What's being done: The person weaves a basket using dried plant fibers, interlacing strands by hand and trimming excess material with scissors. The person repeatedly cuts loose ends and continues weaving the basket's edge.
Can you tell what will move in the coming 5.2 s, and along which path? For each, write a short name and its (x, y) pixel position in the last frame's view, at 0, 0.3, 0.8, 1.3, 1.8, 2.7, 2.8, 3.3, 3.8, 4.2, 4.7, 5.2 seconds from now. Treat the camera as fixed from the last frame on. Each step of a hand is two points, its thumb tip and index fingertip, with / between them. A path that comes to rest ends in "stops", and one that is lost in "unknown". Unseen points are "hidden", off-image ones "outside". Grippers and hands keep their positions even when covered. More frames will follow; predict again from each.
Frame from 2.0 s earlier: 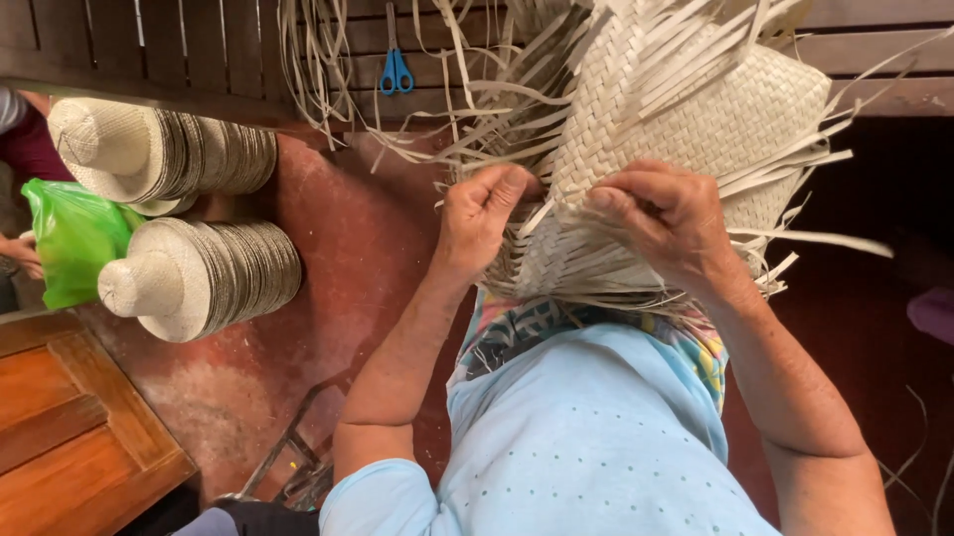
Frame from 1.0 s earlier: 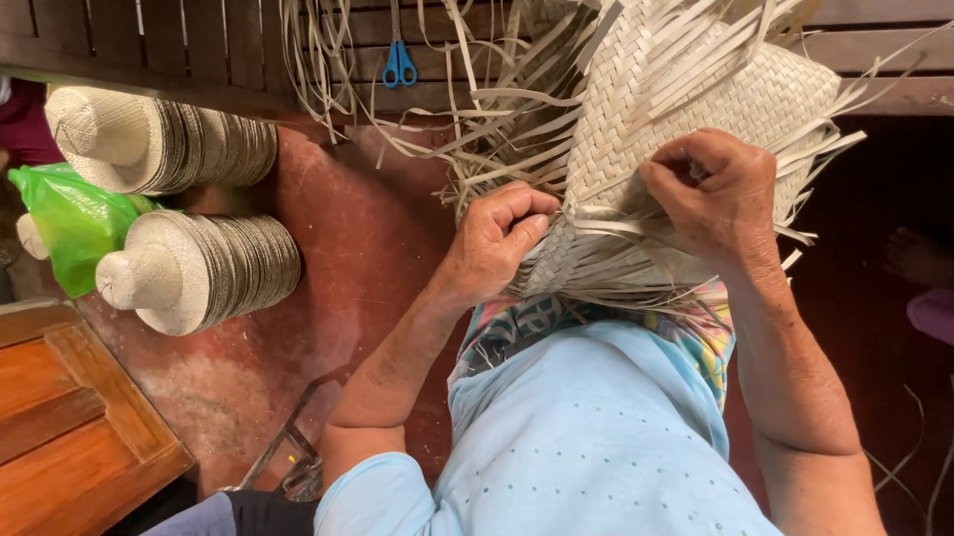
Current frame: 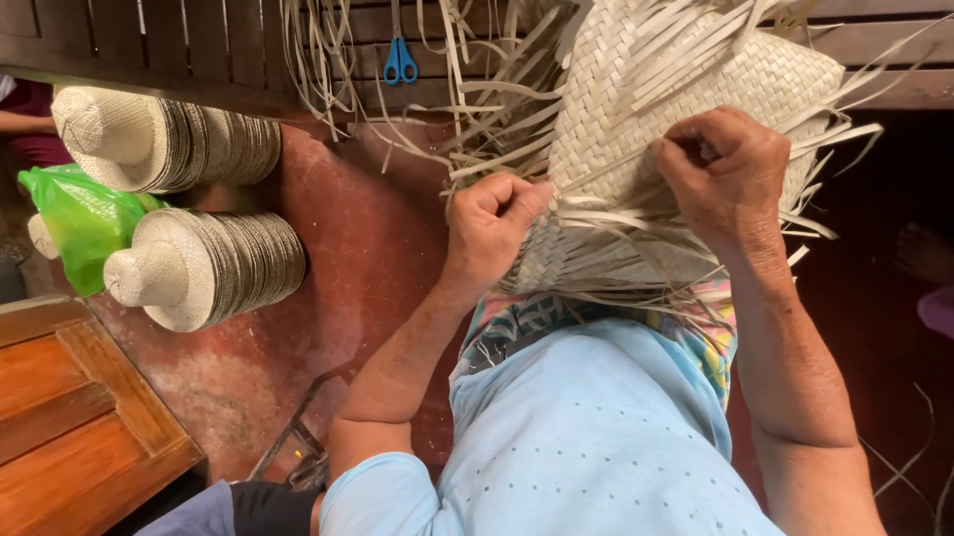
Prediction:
blue-handled scissors: (398, 46) (398, 46) (398, 46) (398, 46) (398, 46) (397, 48) (399, 45) (337, 59) (269, 199) (505, 296) (632, 312) (673, 295)
partly woven straw basket: (644, 143) (645, 144) (642, 141) (643, 144) (638, 143) (623, 140) (623, 140) (623, 140) (623, 140) (618, 155) stops
left hand: (547, 190)/(532, 217) (539, 206)/(544, 204) (551, 190)/(541, 212) (552, 196)/(550, 201) (386, 76)/(382, 74) (394, 91)/(394, 88) (388, 78)/(399, 81) (344, 69)/(345, 73) (343, 235)/(323, 198) (533, 361)/(541, 310) (640, 379)/(655, 320) (698, 355)/(695, 293)
right hand: (667, 138)/(666, 145) (667, 132)/(668, 142) (647, 142)/(660, 144) (579, 226)/(588, 227) (651, 193)/(652, 199) (737, 242)/(752, 233) (738, 256)/(759, 253) (847, 277)/(859, 259) (853, 200)/(846, 183) (600, 218)/(616, 205) (683, 242)/(694, 249) (695, 257)/(697, 267)

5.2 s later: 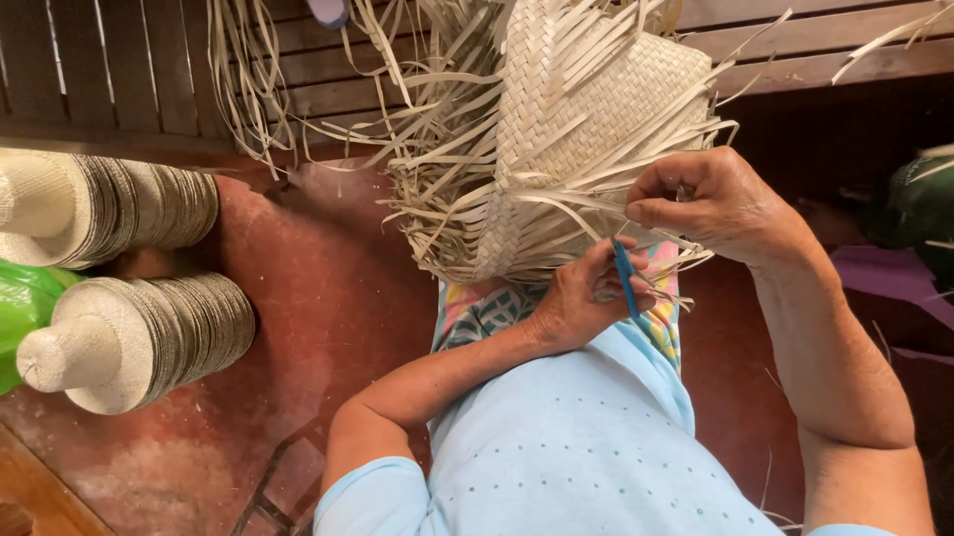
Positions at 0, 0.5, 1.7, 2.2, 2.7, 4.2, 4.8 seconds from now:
blue-handled scissors: (619, 253) (629, 238) (633, 236) (448, 233) (329, 184) (608, 295) (620, 266)
left hand: (651, 302)/(637, 249) (671, 288)/(647, 238) (660, 275)/(649, 239) (511, 314)/(505, 247) (402, 237)/(379, 198) (626, 350)/(624, 302) (647, 313)/(623, 260)

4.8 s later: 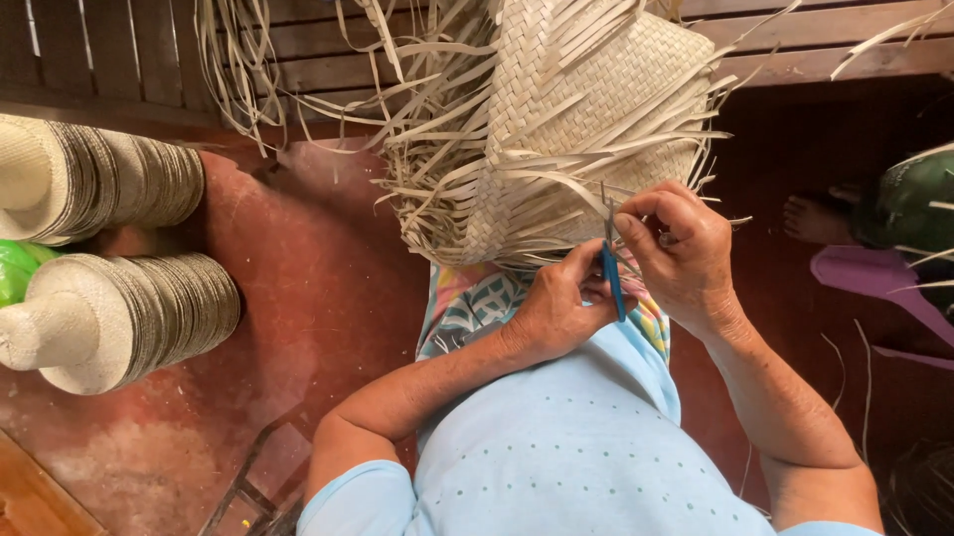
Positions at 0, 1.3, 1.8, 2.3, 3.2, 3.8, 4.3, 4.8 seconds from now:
blue-handled scissors: (610, 253) (583, 261) (281, 165) (298, 147) (454, 186) (452, 182) (592, 267) (609, 253)
left hand: (635, 302)/(614, 248) (608, 303)/(604, 264) (356, 180)/(331, 171) (355, 161)/(337, 150) (498, 217)/(480, 185) (496, 212)/(474, 179) (602, 324)/(608, 270) (631, 306)/(617, 248)
right hand: (619, 213)/(619, 217) (697, 188)/(698, 191) unknown

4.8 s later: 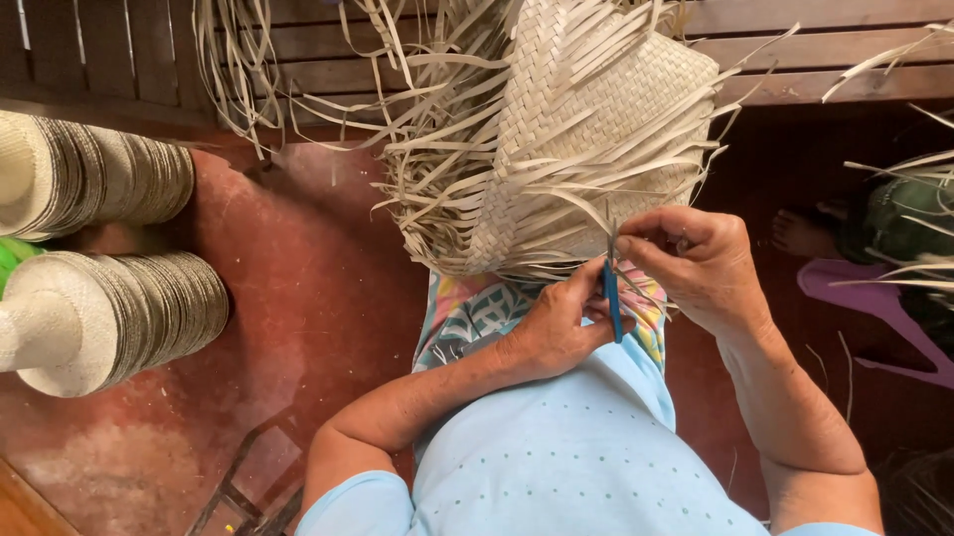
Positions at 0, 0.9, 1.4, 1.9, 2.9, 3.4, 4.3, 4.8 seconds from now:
blue-handled scissors: (611, 271) (604, 268) (596, 277) (601, 268) (596, 265) (559, 313) (376, 192) (403, 204)
partly woven straw basket: (549, 131) (552, 133) (551, 129) (553, 126) (554, 127) (562, 104) (546, 118) (534, 127)
left hand: (632, 325)/(619, 266) (628, 315)/(618, 271) (606, 334)/(612, 305) (612, 318)/(617, 292) (606, 312)/(594, 255) (559, 364)/(574, 322) (420, 222)/(396, 187) (461, 248)/(442, 192)
right hand: (618, 243)/(619, 234) (613, 239)/(607, 233) (716, 157)/(735, 149) (612, 226)/(606, 208) (607, 260)/(607, 259) unknown

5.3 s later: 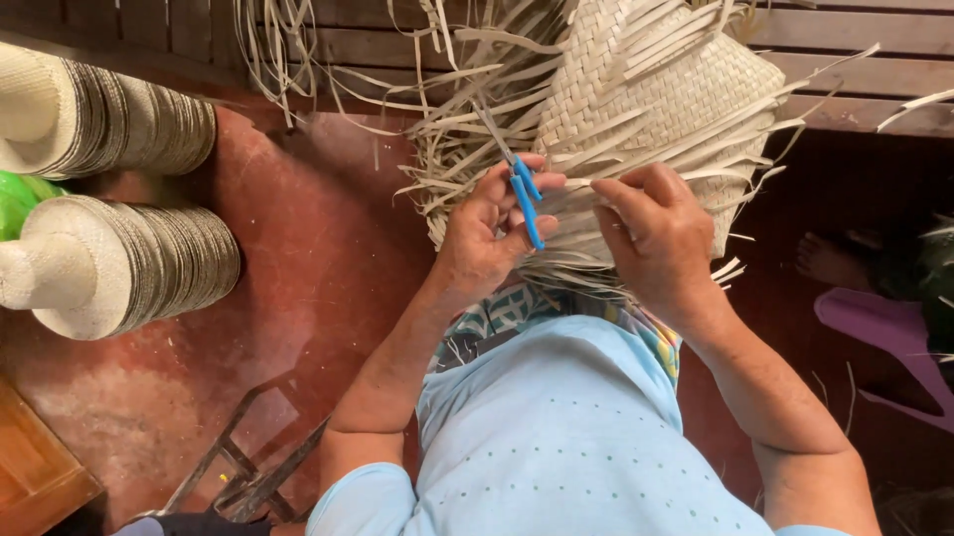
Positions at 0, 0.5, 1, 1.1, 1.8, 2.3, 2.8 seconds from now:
blue-handled scissors: (517, 165) (516, 160) (522, 159) (524, 171) (588, 289) stops
left hand: (555, 224)/(541, 163) (554, 217)/(541, 153) (560, 216)/(552, 160) (565, 235)/(564, 186) (587, 344)/(590, 293) (594, 337)/(591, 279) (586, 338)/(585, 277)
right hand: (600, 204)/(594, 190) (572, 215)/(575, 211) (654, 274)/(648, 259) (673, 276)/(667, 265) (611, 257)/(620, 243) (603, 265)/(610, 256) (603, 271)/(611, 269)

